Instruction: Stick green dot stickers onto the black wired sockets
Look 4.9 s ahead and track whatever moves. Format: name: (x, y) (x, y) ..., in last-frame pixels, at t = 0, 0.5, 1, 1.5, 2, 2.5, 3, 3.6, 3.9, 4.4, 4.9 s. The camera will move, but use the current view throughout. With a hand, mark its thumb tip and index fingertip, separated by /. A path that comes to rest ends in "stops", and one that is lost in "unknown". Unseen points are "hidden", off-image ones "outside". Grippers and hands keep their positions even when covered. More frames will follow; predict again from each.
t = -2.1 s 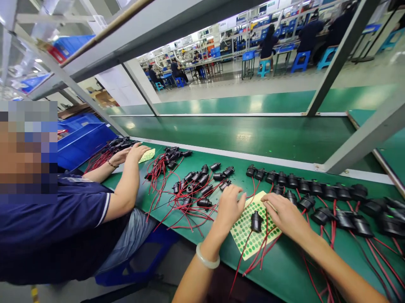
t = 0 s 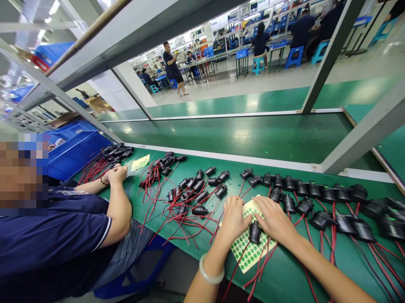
black socket with red wires: (221, 191) (221, 191) (221, 191) (222, 191) (231, 197) (238, 201) (241, 205) stops
left hand: (249, 215)/(247, 208) (247, 214)/(250, 209) (248, 214)/(252, 212) (223, 195)/(222, 186) (232, 201)/(232, 193) (235, 200)/(245, 197) (248, 214)/(240, 199) stops
right hand: (256, 212)/(250, 200) (253, 213)/(249, 208) (253, 212)/(249, 212) (260, 204)/(258, 207) (260, 206)/(260, 212) (247, 202)/(246, 209) (251, 208)/(249, 213) (250, 206)/(248, 210) (248, 205)/(246, 208) (246, 204)/(249, 204) (250, 212)/(239, 209)

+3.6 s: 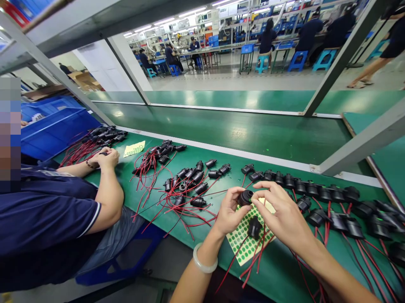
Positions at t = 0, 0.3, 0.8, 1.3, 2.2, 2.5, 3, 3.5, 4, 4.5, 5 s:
green dot sticker: hidden hidden hidden hidden (246, 199) (247, 200) (242, 194) (239, 188) (242, 192) (247, 196) (252, 199)
left hand: (253, 207)/(245, 192) (252, 206)/(245, 192) (251, 206)/(244, 193) (251, 206)/(243, 191) (251, 209)/(243, 195) (250, 210)/(242, 195) (251, 209)/(242, 194) (244, 201)/(239, 190) (247, 203)/(237, 192) (251, 208)/(243, 198) (256, 208)/(244, 197)
right hand: (257, 199)/(254, 203) (254, 198)/(252, 201) (252, 197)/(255, 197) (256, 205)/(245, 201) (259, 206)/(248, 203) (259, 205)/(250, 203) (253, 209)/(245, 202) (259, 208)/(255, 193) (250, 206)/(248, 194) (249, 206)/(244, 199) (260, 209)/(261, 199)

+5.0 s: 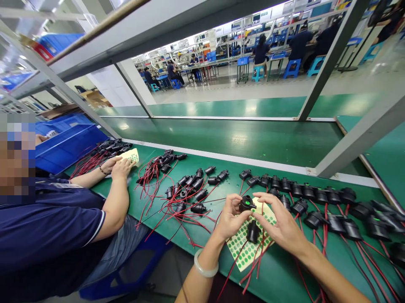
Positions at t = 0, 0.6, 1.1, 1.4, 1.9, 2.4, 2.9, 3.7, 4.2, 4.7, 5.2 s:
black socket with red wires: (247, 204) (243, 206) (251, 206) (306, 213) (398, 248) (363, 231) stops
left hand: (252, 212)/(241, 202) (253, 214)/(241, 203) (250, 213)/(242, 203) (237, 202)/(239, 198) (255, 218)/(253, 205) (256, 252)/(255, 222) (247, 216)/(249, 208) (241, 213)/(246, 215) stops
right hand: (255, 211)/(255, 202) (249, 214)/(241, 206) (248, 218)/(246, 197) (279, 220)/(283, 194) (379, 251)/(374, 225) (281, 234)/(277, 234) (250, 212)/(247, 204) (245, 214)/(245, 213) (249, 212)/(250, 209) stops

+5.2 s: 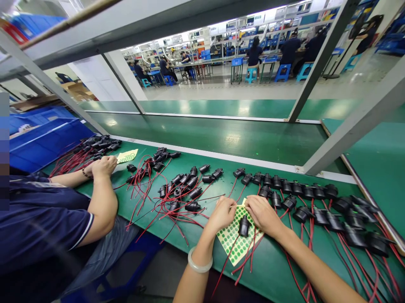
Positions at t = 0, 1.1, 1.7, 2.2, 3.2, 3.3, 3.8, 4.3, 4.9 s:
black socket with red wires: (217, 173) (240, 177) (241, 182) (241, 182) (241, 183) (241, 183) (236, 182) stops
left hand: (235, 207)/(238, 212) (238, 183)/(238, 171) (238, 185)/(240, 173) (239, 186)/(241, 173) (244, 187)/(243, 176) (243, 187)/(242, 176) (241, 184)/(238, 174) stops
right hand: (242, 210)/(243, 207) (256, 182)/(254, 188) (252, 182)/(249, 185) (253, 183)/(250, 185) (254, 183)/(247, 183) (251, 185)/(244, 183) (251, 184)/(244, 181) (248, 184)/(246, 186) (246, 184)/(240, 181)

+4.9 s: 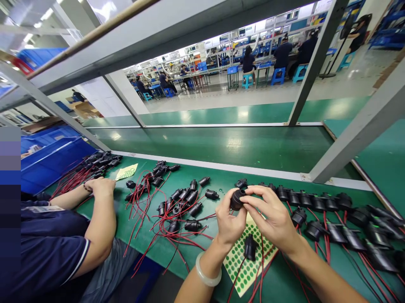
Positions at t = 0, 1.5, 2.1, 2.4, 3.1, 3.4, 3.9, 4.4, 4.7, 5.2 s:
black socket with red wires: (238, 199) hidden hidden (340, 262) stops
black socket with red wires: (211, 194) (211, 194) (211, 194) (211, 194) (211, 194) (211, 194) (211, 194) (213, 194) (217, 191) (250, 234)
left hand: (244, 204)/(240, 191) (254, 214)/(251, 205) (246, 224)/(247, 219) (236, 226)/(239, 227) (238, 226)/(241, 232) (239, 226)/(241, 232) (239, 225)/(241, 230) (210, 199)/(214, 189) (218, 197)/(220, 188) (264, 232)/(253, 226)

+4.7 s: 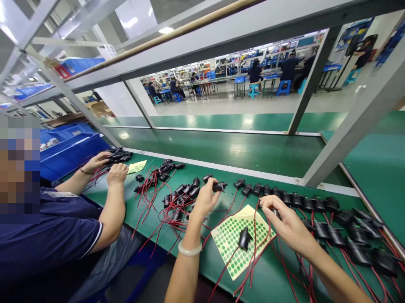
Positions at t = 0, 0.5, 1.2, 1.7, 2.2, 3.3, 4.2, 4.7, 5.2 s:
black socket with red wires: (217, 186) (241, 218) (248, 231) (249, 236) (248, 236) (248, 239) (249, 241) (245, 239) (243, 239)
green dot sticker: hidden hidden hidden hidden hidden (257, 248) (258, 249) (253, 245) (248, 240)
left hand: (217, 192)/(219, 184) (253, 217)/(245, 213) (254, 239)/(249, 222) (257, 244)/(254, 226) (256, 244)/(253, 225) (247, 246)/(248, 231) (248, 247)/(248, 231) (245, 245)/(242, 228) (247, 244)/(240, 227)
right hand: (264, 206)/(265, 214) (264, 219)/(263, 228) (264, 235)/(264, 245) (264, 242)/(258, 245) (265, 240)/(258, 244) (266, 246)/(261, 248) (264, 243)/(267, 253) (265, 252)/(255, 247) (266, 254)/(258, 243)

